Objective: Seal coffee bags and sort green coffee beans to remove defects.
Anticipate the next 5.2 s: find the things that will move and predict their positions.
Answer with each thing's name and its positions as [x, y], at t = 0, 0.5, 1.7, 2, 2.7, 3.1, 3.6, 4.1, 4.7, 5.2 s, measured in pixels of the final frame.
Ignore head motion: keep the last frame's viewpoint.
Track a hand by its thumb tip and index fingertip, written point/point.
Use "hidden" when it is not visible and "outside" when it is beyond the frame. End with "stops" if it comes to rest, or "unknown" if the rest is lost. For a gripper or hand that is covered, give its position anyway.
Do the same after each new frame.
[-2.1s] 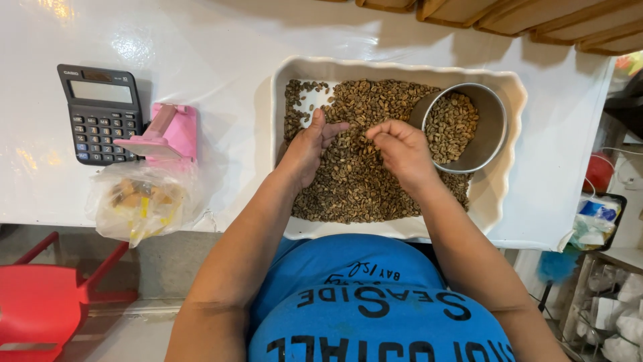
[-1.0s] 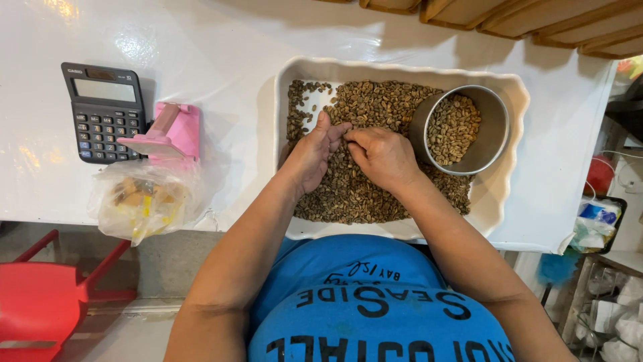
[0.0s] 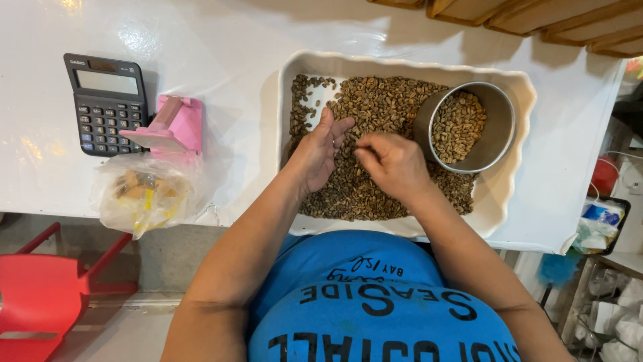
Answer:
pile of green coffee beans: [362, 136] [362, 136] [363, 149] stops
left hand: [325, 106]/[354, 116] [322, 107]/[352, 115] [320, 131]/[329, 130] [318, 127]/[333, 134] [313, 125]/[335, 133] [316, 128]/[335, 138] stops
right hand: [358, 147]/[356, 147] [353, 159]/[347, 151] [372, 166]/[368, 163] [362, 165]/[355, 156] [361, 162]/[358, 164] [397, 165]/[388, 164] [360, 180]/[353, 169] [351, 184]/[348, 173] [360, 172]/[356, 171] [370, 171]/[362, 172]

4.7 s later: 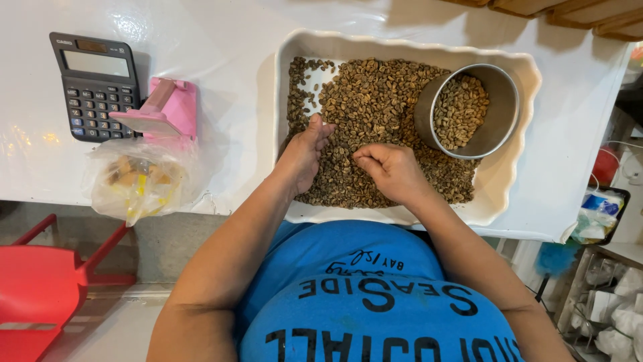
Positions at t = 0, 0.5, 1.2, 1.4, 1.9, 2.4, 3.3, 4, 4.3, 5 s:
left hand: [313, 114]/[333, 125] [314, 114]/[333, 126] [317, 120]/[338, 129] [315, 121]/[335, 130] [318, 121]/[338, 129] [334, 122]/[355, 124] [318, 133]/[325, 146] [326, 132]/[332, 139] [326, 132]/[331, 143] [325, 133]/[335, 144]
right hand: [359, 158]/[354, 156] [368, 156]/[361, 157] [351, 161]/[343, 152] [354, 161]/[347, 152] [344, 160]/[343, 155] [387, 144]/[389, 148] [391, 166]/[383, 162] [357, 173]/[353, 166] [354, 175]/[353, 165] [398, 163]/[390, 164]

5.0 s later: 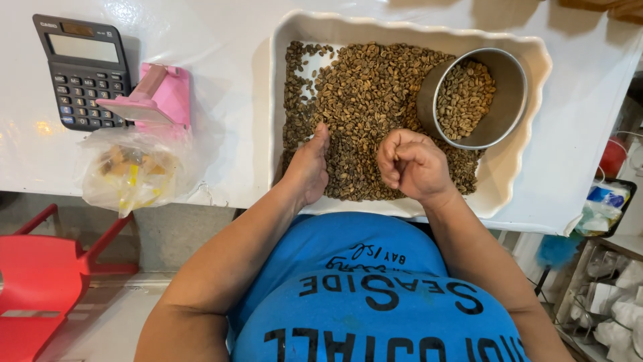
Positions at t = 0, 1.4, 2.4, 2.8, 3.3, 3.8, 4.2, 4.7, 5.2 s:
left hand: [323, 122]/[334, 134] [323, 124]/[333, 144] [323, 124]/[333, 145] [323, 122]/[336, 142] [326, 119]/[337, 141] [321, 118]/[341, 132] [322, 113]/[337, 128] [324, 121]/[324, 140] [335, 128]/[341, 129]
right hand: [398, 155]/[390, 156] [358, 153]/[352, 145] [356, 153]/[357, 152] [369, 143]/[370, 148] [379, 137]/[380, 146] [391, 142]/[386, 144] [401, 150]/[394, 148] [407, 142]/[396, 138] [412, 136]/[398, 136]

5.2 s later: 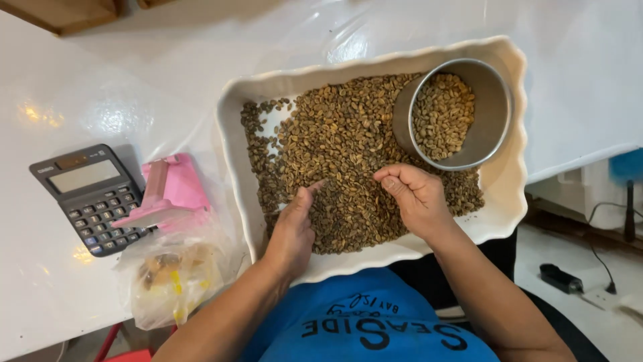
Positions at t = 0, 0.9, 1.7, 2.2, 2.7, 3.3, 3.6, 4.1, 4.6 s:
left hand: [302, 184]/[319, 177] [318, 166]/[326, 150] [321, 170]/[324, 159] [327, 177]/[330, 162] [349, 171]/[347, 164] [355, 141]/[344, 160] [356, 142]/[343, 162] [355, 135]/[337, 165] [360, 144]/[328, 173]
right hand: [388, 172]/[374, 174] [385, 172]/[374, 165] [373, 199]/[367, 189] [377, 201]/[369, 187] [365, 199]/[355, 192] [359, 194]/[353, 185] [357, 193]/[351, 185] [366, 193]/[361, 189] [362, 204]/[357, 193]

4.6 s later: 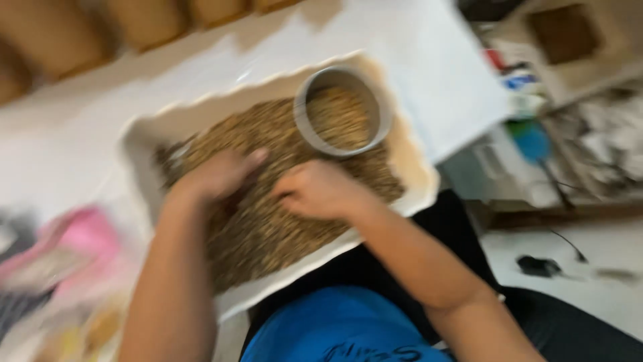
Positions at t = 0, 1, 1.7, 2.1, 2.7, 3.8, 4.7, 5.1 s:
left hand: [265, 150]/[247, 188] [269, 153]/[265, 164] [264, 121]/[259, 131] [250, 122]/[263, 153] [246, 118]/[261, 151] [248, 124]/[260, 159] [246, 122]/[261, 159] [242, 126]/[258, 160]
right hand: [281, 203]/[275, 195] [289, 181]/[300, 189] [286, 177]/[288, 176] [286, 163]/[278, 160] [273, 169]/[267, 168] [258, 178]/[258, 176] [268, 159]/[273, 171] [275, 168]/[280, 180]

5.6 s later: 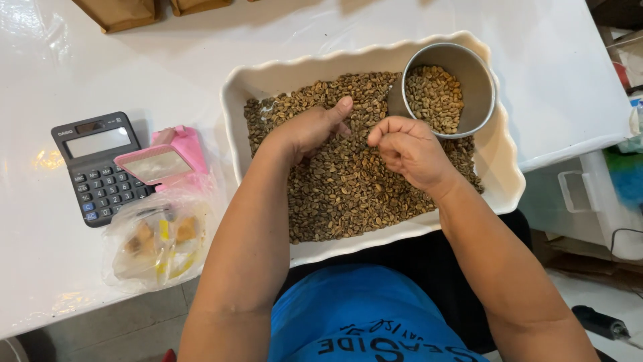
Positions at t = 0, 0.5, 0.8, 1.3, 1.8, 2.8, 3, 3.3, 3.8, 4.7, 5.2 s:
left hand: [350, 92]/[347, 133] [359, 91]/[351, 129] [358, 91]/[352, 129] [363, 89]/[355, 131] [363, 90]/[353, 126] [361, 93]/[349, 123] [363, 93]/[351, 125] [365, 94]/[352, 129] [364, 93]/[353, 127] [358, 95]/[353, 134] [356, 92]/[350, 126]
right hand: [382, 143]/[371, 142] [377, 144]/[366, 138] [379, 151]/[370, 148] [365, 146]/[357, 144] [356, 150]/[353, 146] [410, 128]/[407, 126] [411, 139]/[405, 129] [383, 144]/[369, 147] [358, 153]/[354, 147] [447, 77]/[436, 84] [343, 151]/[337, 145]

